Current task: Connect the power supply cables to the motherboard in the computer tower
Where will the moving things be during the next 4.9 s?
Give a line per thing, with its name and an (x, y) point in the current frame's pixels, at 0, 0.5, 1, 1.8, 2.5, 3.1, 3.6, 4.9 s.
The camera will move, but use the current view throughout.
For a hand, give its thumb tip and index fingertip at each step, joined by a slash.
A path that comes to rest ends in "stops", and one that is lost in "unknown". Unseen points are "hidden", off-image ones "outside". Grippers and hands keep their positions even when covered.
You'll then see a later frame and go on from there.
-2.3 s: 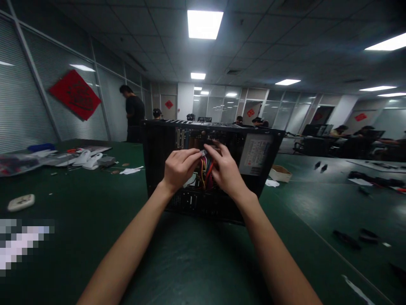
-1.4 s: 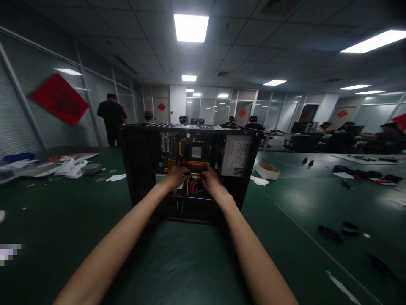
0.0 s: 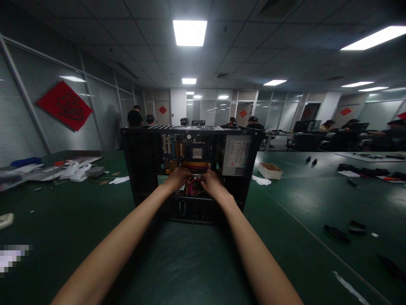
black computer tower: (192, 175) (192, 175) (192, 175) (192, 175) (191, 177) (189, 184) stops
left hand: (190, 179)/(195, 177) (190, 178)/(191, 176) (190, 177)/(191, 177) (187, 172)/(188, 173) (186, 201)/(175, 199) (189, 201)/(180, 203) (187, 182)/(188, 182) (188, 186)/(190, 191)

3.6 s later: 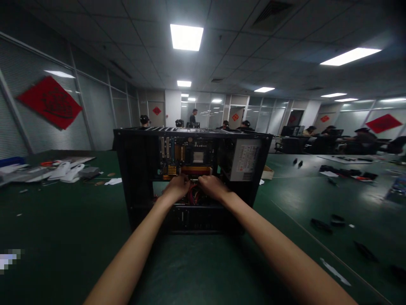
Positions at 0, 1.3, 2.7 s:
left hand: (188, 182)/(188, 182) (189, 185)/(191, 191) (192, 183)/(193, 184)

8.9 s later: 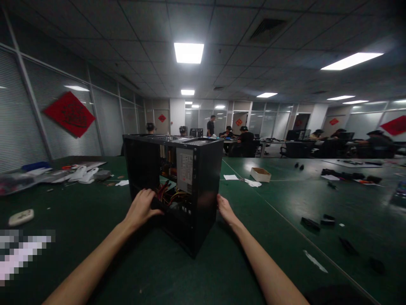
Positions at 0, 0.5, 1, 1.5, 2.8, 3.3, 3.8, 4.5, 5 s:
black computer tower: (176, 188) (194, 183) (196, 178) stops
multicolored power cable bundle with connector: (166, 195) (166, 195) (189, 192) (186, 192) (198, 177) (198, 178) (199, 177) (201, 173) (196, 177)
left hand: (164, 211)/(156, 201) (199, 210)/(189, 203) (189, 195)/(191, 190) (184, 194)/(190, 188) (192, 173)/(195, 163) (190, 177)/(194, 165) (192, 175)/(194, 165) (193, 167)/(197, 158) (189, 170)/(192, 164)

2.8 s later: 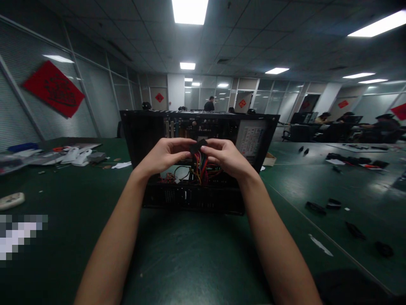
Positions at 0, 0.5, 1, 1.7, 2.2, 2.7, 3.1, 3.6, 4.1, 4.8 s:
multicolored power cable bundle with connector: (200, 160) (200, 161) (202, 160) (204, 155) (197, 160) (196, 173) stops
left hand: (194, 155)/(198, 143) (191, 160)/(197, 145) (194, 157)/(196, 145) (195, 147)/(200, 137) (190, 152)/(193, 145) (193, 165)/(197, 163) stops
right hand: (201, 148)/(196, 147) (199, 149)/(195, 146) (199, 148)/(195, 144) (203, 137)/(201, 127) (202, 154)/(192, 140) (205, 167)/(205, 165) stops

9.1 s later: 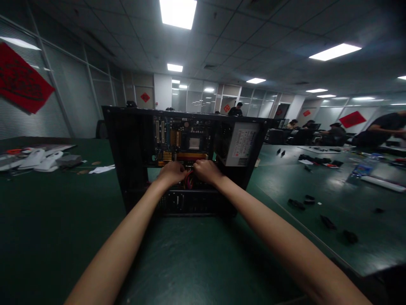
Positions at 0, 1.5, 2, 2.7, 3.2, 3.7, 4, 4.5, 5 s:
left hand: (188, 171)/(185, 174) (187, 168)/(188, 167) (186, 168)/(188, 167) (187, 168)/(188, 167) (187, 169)/(188, 166) (188, 169)/(189, 167) (188, 168)/(190, 168) (186, 169)/(188, 167) (188, 169)/(190, 169)

